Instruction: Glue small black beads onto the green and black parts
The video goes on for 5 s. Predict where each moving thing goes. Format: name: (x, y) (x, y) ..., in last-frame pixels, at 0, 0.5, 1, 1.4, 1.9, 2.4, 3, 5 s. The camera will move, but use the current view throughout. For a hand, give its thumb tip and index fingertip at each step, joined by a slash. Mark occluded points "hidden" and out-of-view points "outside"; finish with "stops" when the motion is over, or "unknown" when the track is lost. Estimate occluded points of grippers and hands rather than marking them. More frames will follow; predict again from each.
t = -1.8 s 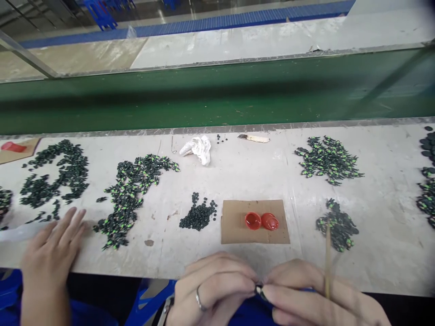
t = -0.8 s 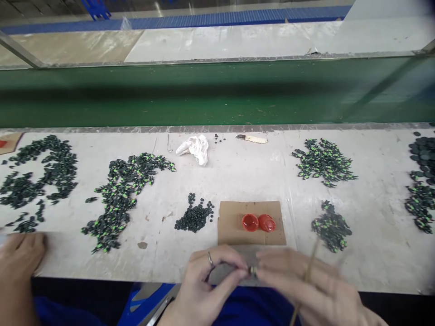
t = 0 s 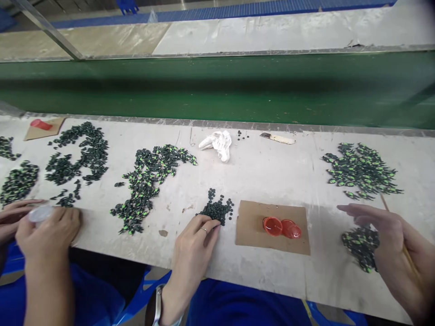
thin wooden stick: (402, 243) (367, 249) (369, 258) (363, 256) (332, 245) (321, 242) (320, 243) outside
left hand: (214, 225)/(219, 226) (225, 221)/(229, 221) (224, 221)/(228, 221) (226, 220)/(229, 223) (226, 217)/(230, 231) (253, 250)/(257, 259) (251, 248)/(257, 253) (259, 247)/(254, 251)
right hand: (383, 220)/(349, 213) (369, 235)/(343, 234) (381, 245)/(336, 252) (330, 240)/(318, 249) (297, 228)/(290, 240) (292, 230)/(287, 242) (289, 230)/(283, 243) (413, 265)/(367, 259)

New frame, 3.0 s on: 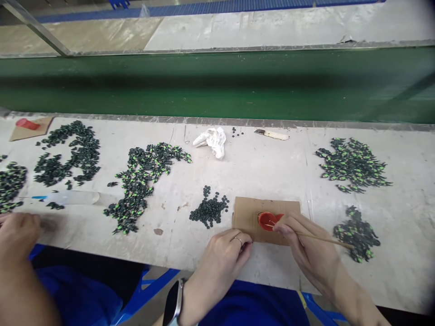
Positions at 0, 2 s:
thin wooden stick: (311, 235) outside
right hand: (283, 224)/(277, 237) (397, 252)/(356, 248)

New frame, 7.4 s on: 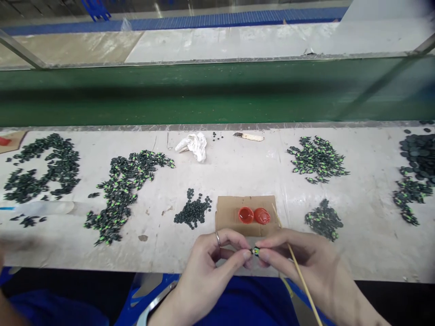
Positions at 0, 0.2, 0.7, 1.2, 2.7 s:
thin wooden stick: hidden (321, 213) (328, 202) (313, 222) (277, 220)
green and black part: (256, 252) (299, 188) (304, 182) stops
left hand: (254, 250)/(251, 255) (215, 232)/(217, 234) (188, 233)/(192, 231) (187, 235)/(193, 233) (228, 245)/(234, 252)

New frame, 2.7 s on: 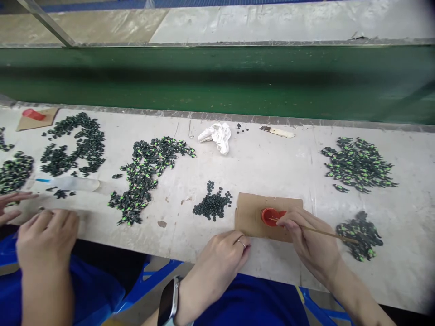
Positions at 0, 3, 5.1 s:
thin wooden stick: (313, 229) outside hidden
left hand: (248, 246)/(254, 253) (278, 254)/(269, 265) (269, 281)/(284, 297)
right hand: (281, 221)/(280, 228) (375, 234)/(390, 237) unknown

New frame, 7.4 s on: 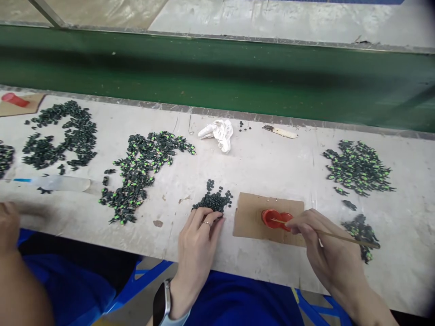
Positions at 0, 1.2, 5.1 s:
thin wooden stick: (325, 234) (355, 240) hidden
left hand: (218, 218)/(222, 215) (224, 235)/(230, 240) (278, 286)/(283, 285)
right hand: (302, 223)/(289, 233) (322, 224)/(309, 238) unknown

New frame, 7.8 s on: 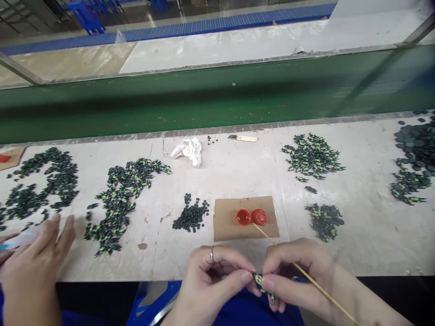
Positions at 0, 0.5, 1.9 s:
thin wooden stick: (304, 273) (349, 195) (282, 233)
green and black part: (263, 285) (320, 186) hidden
left hand: (259, 274)/(254, 275) (225, 237)/(228, 241) (242, 232)/(229, 204)
right hand: (255, 290)/(255, 304) (326, 184)/(330, 188) (263, 220)/(264, 213)

